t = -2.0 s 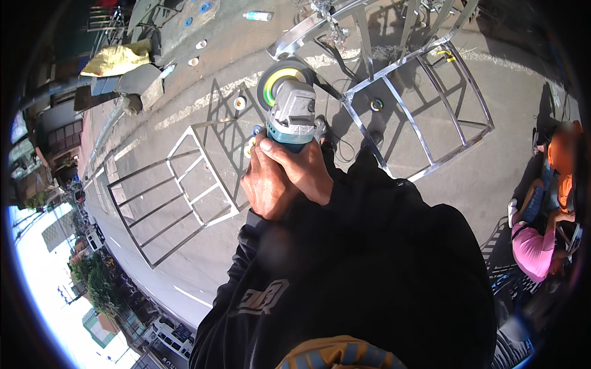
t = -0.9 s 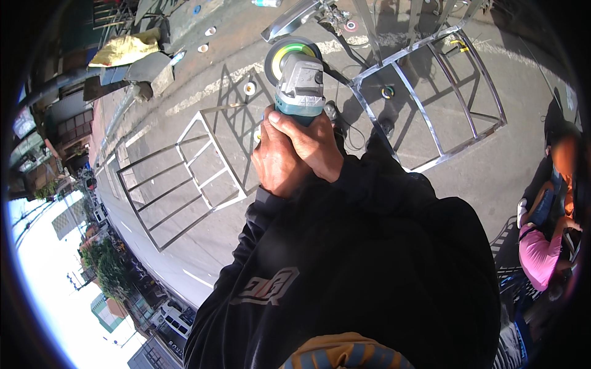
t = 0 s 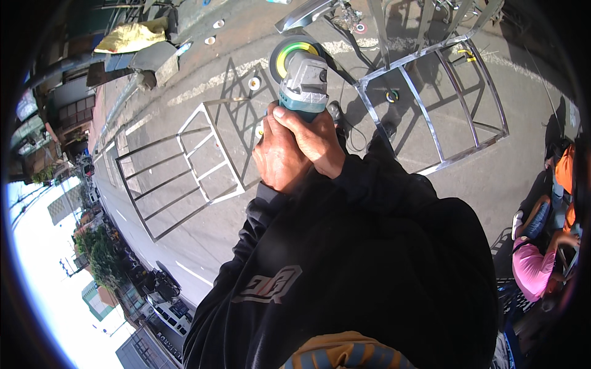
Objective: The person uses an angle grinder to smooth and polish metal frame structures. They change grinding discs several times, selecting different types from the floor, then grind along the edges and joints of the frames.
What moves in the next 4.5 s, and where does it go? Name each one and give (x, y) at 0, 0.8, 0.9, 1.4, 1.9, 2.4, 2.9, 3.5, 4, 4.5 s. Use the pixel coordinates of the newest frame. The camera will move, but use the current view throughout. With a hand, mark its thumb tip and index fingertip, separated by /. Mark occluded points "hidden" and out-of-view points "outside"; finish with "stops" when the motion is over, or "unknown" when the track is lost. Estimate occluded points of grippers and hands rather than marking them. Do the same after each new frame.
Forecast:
left hand: (310, 128)/(276, 103) (319, 135)/(278, 105) (319, 134)/(278, 104) (319, 134)/(279, 107) (320, 136)/(282, 109) (321, 133)/(280, 104) stops
right hand: (277, 112)/(280, 103) (279, 115)/(285, 103) (280, 115)/(286, 103) (281, 117)/(288, 103) (282, 117)/(289, 105) stops

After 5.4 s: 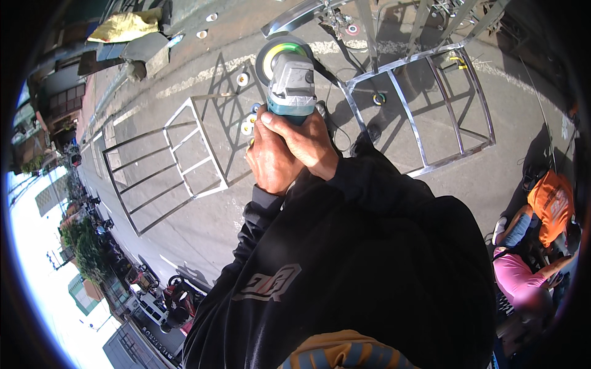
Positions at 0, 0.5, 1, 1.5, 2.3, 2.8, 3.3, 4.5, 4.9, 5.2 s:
teal angle grinder: (291, 87) (256, 128) (268, 130) (301, 84) (307, 74) (306, 75) stops
welded stainless steel frame: (395, 66) (395, 66) (407, 61) (409, 62) (405, 65) stops
left hand: (304, 134)/(262, 104) (291, 157)/(258, 140) (302, 151)/(274, 134) (333, 107)/(294, 98) (336, 97)/(296, 89) (334, 99)/(295, 91) (333, 102)/(296, 94) (335, 104)/(297, 95) (333, 106)/(295, 97) (330, 107)/(292, 98)
right hand: (264, 119)/(278, 105) (257, 171)/(273, 139) outside outside outside outside outside outside stops

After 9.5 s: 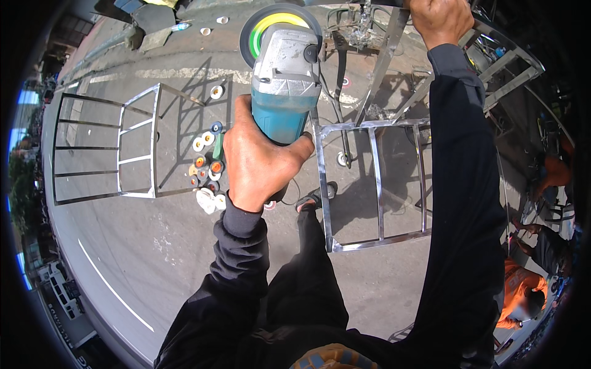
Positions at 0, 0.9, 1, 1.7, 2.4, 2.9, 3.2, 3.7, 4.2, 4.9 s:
left hand: (302, 135)/(263, 106) (302, 135)/(264, 105) (303, 134)/(264, 103) (292, 130)/(250, 103) (293, 130)/(249, 105) (302, 133)/(261, 107) stops

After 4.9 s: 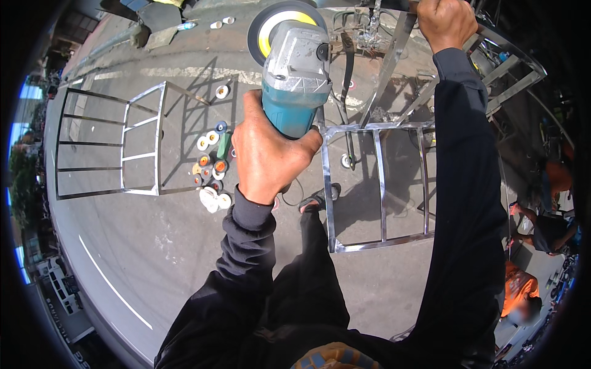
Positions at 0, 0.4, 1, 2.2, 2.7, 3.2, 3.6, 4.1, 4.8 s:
teal angle grinder: (295, 81) (291, 86) (287, 84) (199, 172) (146, 25) outside outside outside outside
welded stainless steel frame: (395, 126) (396, 126) (396, 125) (401, 105) (379, 77) (409, 104) (414, 119) (427, 191) (454, 158)
left hand: (309, 130)/(271, 104) (307, 128)/(269, 104) (306, 128)/(267, 100) (219, 195)/(210, 177) (145, 40)/(167, 32) outside outside outside (411, 1)/(430, 10)
right hand: outside outside outside outside/(418, 11) (427, 15)/(427, 28) (461, 96)/(482, 113) (465, 131)/(490, 151) (414, 296)/(431, 292) (394, 239)/(435, 238)

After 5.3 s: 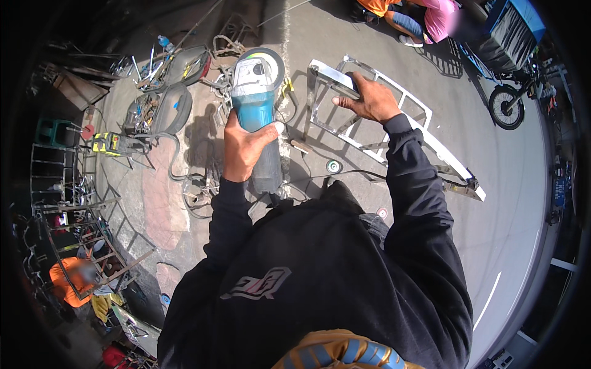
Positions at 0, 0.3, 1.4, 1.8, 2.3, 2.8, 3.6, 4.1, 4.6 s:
teal angle grinder: (256, 109) (281, 94) (281, 96) (281, 98) (279, 95) (279, 101) (278, 92) stops
welded stainless steel frame: (379, 125) (378, 92) stops
left hand: (277, 127)/(262, 106) (296, 110)/(279, 94) (298, 121)/(269, 101) (297, 121)/(271, 97) (296, 120)/(268, 100) (294, 127)/(268, 103) (291, 119)/(265, 97) stops
right hand: (335, 102)/(352, 81) (320, 132)/(327, 110) (281, 104)/(266, 119) (283, 103)/(267, 119) (283, 101)/(263, 116) (283, 105)/(262, 119) (282, 95)/(261, 112) stops

